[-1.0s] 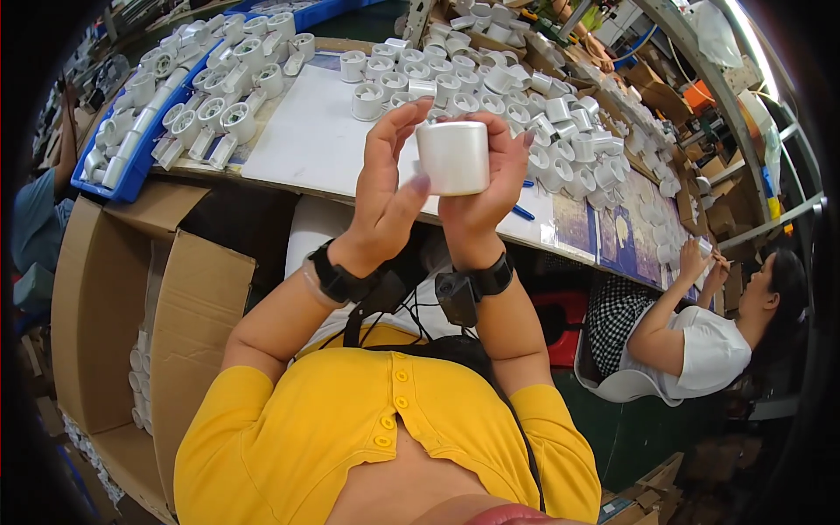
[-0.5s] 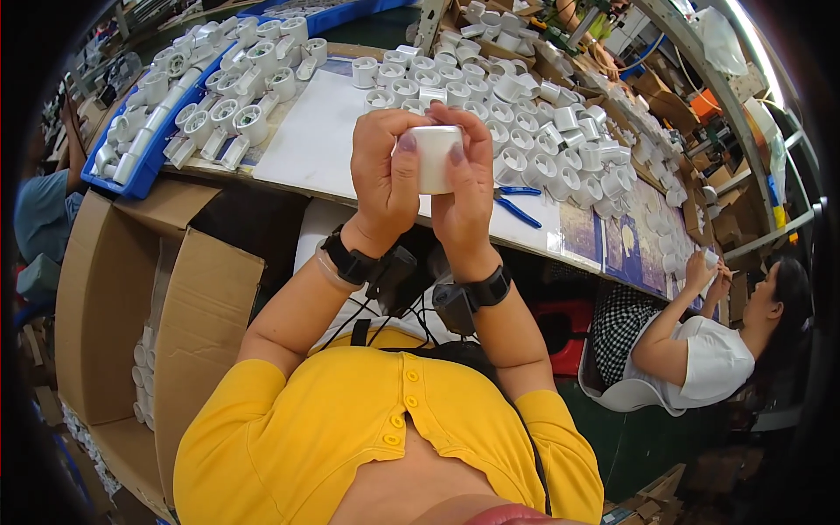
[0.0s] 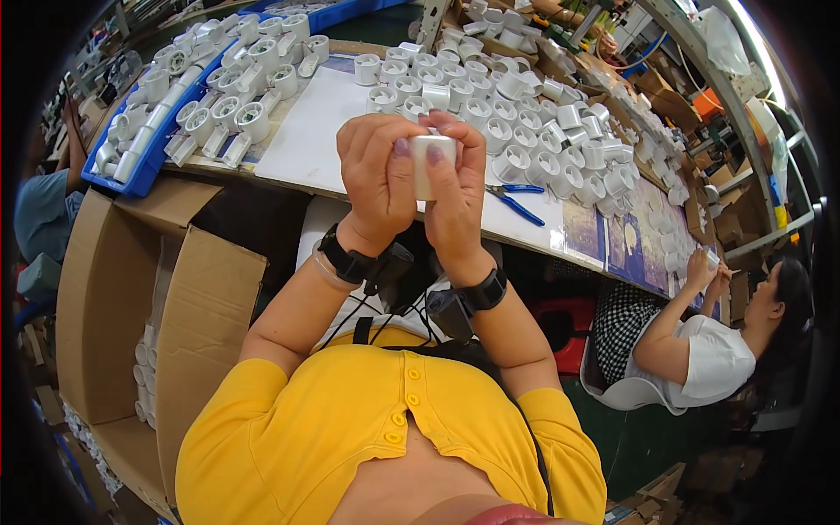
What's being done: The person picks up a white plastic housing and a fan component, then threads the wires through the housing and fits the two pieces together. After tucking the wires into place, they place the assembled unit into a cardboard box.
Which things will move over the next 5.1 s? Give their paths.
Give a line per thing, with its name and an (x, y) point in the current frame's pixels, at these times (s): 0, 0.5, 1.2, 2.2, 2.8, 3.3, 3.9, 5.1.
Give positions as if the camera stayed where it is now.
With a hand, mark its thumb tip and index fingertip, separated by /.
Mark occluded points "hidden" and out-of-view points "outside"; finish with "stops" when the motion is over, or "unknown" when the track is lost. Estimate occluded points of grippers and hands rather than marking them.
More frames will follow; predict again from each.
white plastic fan housing with handle: (433, 165) (428, 150) (455, 172) (332, 56) stops
white handheld fan unit with grille: hidden hidden hidden hidden hidden (136, 357) (172, 347) (183, 297)
left hand: (402, 138)/(416, 130) (438, 152)/(409, 104) (397, 248)/(395, 153) (339, 72)/(324, 62) (331, 84)/(314, 72) (90, 294)/(91, 291) (176, 356)/(179, 369) (189, 390)/(182, 385)
right hand: (432, 151)/(440, 123) (482, 135)/(450, 109) (452, 175)/(454, 132) (370, 209)/(370, 189) (372, 212)/(367, 179) (383, 200)/(367, 165) (398, 195)/(381, 164) (395, 197)/(381, 164)

